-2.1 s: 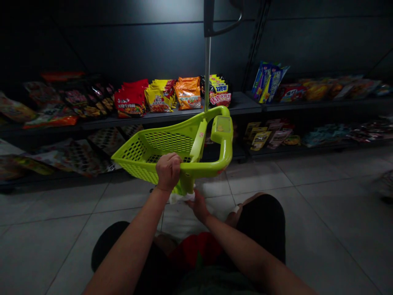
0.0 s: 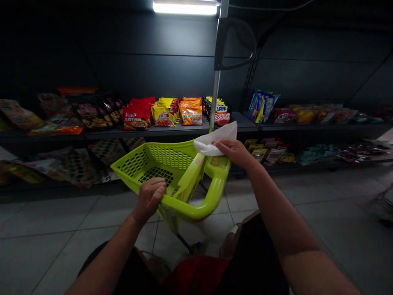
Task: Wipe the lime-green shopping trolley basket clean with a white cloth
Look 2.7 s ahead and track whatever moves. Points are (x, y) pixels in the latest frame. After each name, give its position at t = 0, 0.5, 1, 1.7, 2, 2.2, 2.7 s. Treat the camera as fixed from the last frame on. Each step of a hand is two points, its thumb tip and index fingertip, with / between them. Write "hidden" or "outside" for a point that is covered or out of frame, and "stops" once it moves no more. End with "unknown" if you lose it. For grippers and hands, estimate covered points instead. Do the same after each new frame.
lime-green shopping trolley: (178, 174) (175, 189) (172, 192) (172, 202) (180, 196) (178, 196) (181, 194)
white cloth: (215, 139) (212, 164) (197, 187) (210, 194) (237, 170) (248, 180) (232, 181)
left hand: (163, 186)/(162, 199) (139, 195)/(139, 210) (144, 202)/(140, 218) (147, 193)/(163, 187) (165, 270)/(179, 210) (145, 283)/(167, 216) (130, 276)/(164, 214)
right hand: (214, 147)/(211, 152) (214, 173)/(209, 167) (208, 202)/(202, 197) (223, 222)/(220, 205) (249, 173)/(243, 170) (278, 181)/(261, 179) (258, 187)/(244, 179)

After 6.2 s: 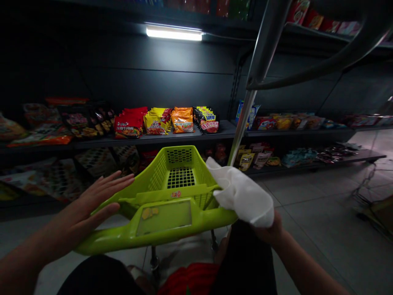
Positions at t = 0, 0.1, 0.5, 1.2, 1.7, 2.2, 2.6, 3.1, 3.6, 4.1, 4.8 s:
lime-green shopping trolley: (176, 193) (176, 194) (179, 194) (167, 197) (139, 209) (178, 171) (195, 167) (197, 162) (178, 166) stops
white cloth: hidden (244, 180) (231, 176) (221, 158) (170, 160) (156, 191) (207, 177) (186, 180) (229, 177) (189, 176) (184, 171)
left hand: (114, 207)/(129, 183) (115, 206)/(131, 183) (115, 211)/(131, 190) (111, 231)/(125, 211) (64, 204)/(94, 194) (110, 168)/(133, 161) (172, 175)/(174, 165) (176, 166)/(167, 174) (150, 168)/(141, 178) (156, 166)/(147, 175) (158, 165)/(148, 174)

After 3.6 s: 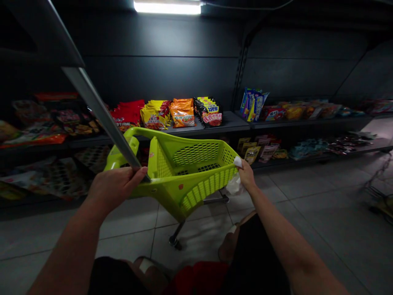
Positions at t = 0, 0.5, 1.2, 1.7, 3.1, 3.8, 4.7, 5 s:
white cloth: (236, 175) (192, 176) (186, 171) (175, 201) (188, 221) (196, 188) (201, 187) (187, 183)
left hand: (146, 171)/(137, 182) (153, 168)/(143, 179) (155, 167)/(145, 177) (160, 167)/(152, 175) stops
right hand: (239, 166)/(237, 158) (191, 186)/(184, 179) (187, 187)/(180, 183) (173, 210)/(169, 209) (194, 201)/(193, 199) (192, 187)/(196, 181) (197, 185)/(199, 179) (179, 190)/(179, 184)

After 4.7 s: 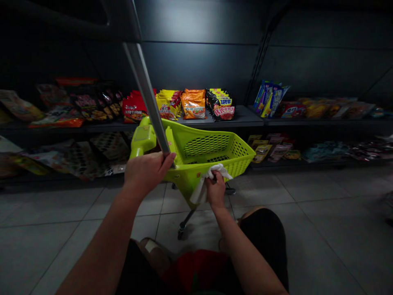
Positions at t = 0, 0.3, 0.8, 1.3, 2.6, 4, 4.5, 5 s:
white cloth: (209, 179) (196, 173) (188, 159) (190, 165) (180, 171) (201, 164) (206, 165) (247, 173)
left hand: (172, 155)/(162, 162) (172, 155)/(162, 163) (172, 156)/(161, 163) (173, 156)/(163, 163) (147, 159)/(135, 168) (147, 159)/(136, 167) (190, 174)/(195, 165) (191, 171)/(185, 174)
right hand: (205, 177)/(207, 171) (188, 180)/(188, 174) (182, 176)/(176, 171) (200, 168)/(195, 164) (187, 173)/(181, 168) (202, 175)/(199, 171) (196, 185)/(191, 185) (237, 173)/(242, 166)

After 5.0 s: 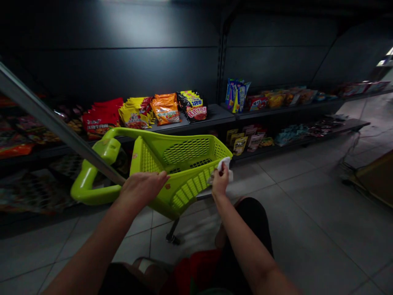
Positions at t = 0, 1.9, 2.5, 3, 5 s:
lime-green shopping trolley: (163, 166) (160, 170) (159, 168) (152, 172) (153, 172)
white cloth: (223, 168) (168, 211) (192, 181) (217, 180) (191, 199)
left hand: (165, 178)/(160, 182) (164, 178)/(157, 183) (163, 179)/(157, 184) (156, 183)/(149, 188) (155, 183)/(149, 186)
right hand: (215, 170)/(219, 162) (171, 203)/(172, 203) (189, 181)/(195, 176) (219, 176)/(224, 174) (185, 201)/(188, 197)

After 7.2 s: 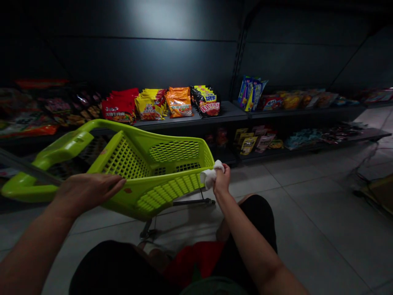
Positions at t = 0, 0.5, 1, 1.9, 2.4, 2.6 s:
lime-green shopping trolley: (138, 166) (140, 166) (140, 164) (146, 172) (136, 184) (133, 183)
white cloth: (211, 175) (206, 191) (211, 180) (213, 185) (198, 220) (202, 199)
right hand: (217, 169)/(220, 167) (211, 181)/(212, 178) (217, 173)/(216, 171) (217, 188)/(214, 186) (203, 221)/(196, 218) (204, 201)/(203, 198)

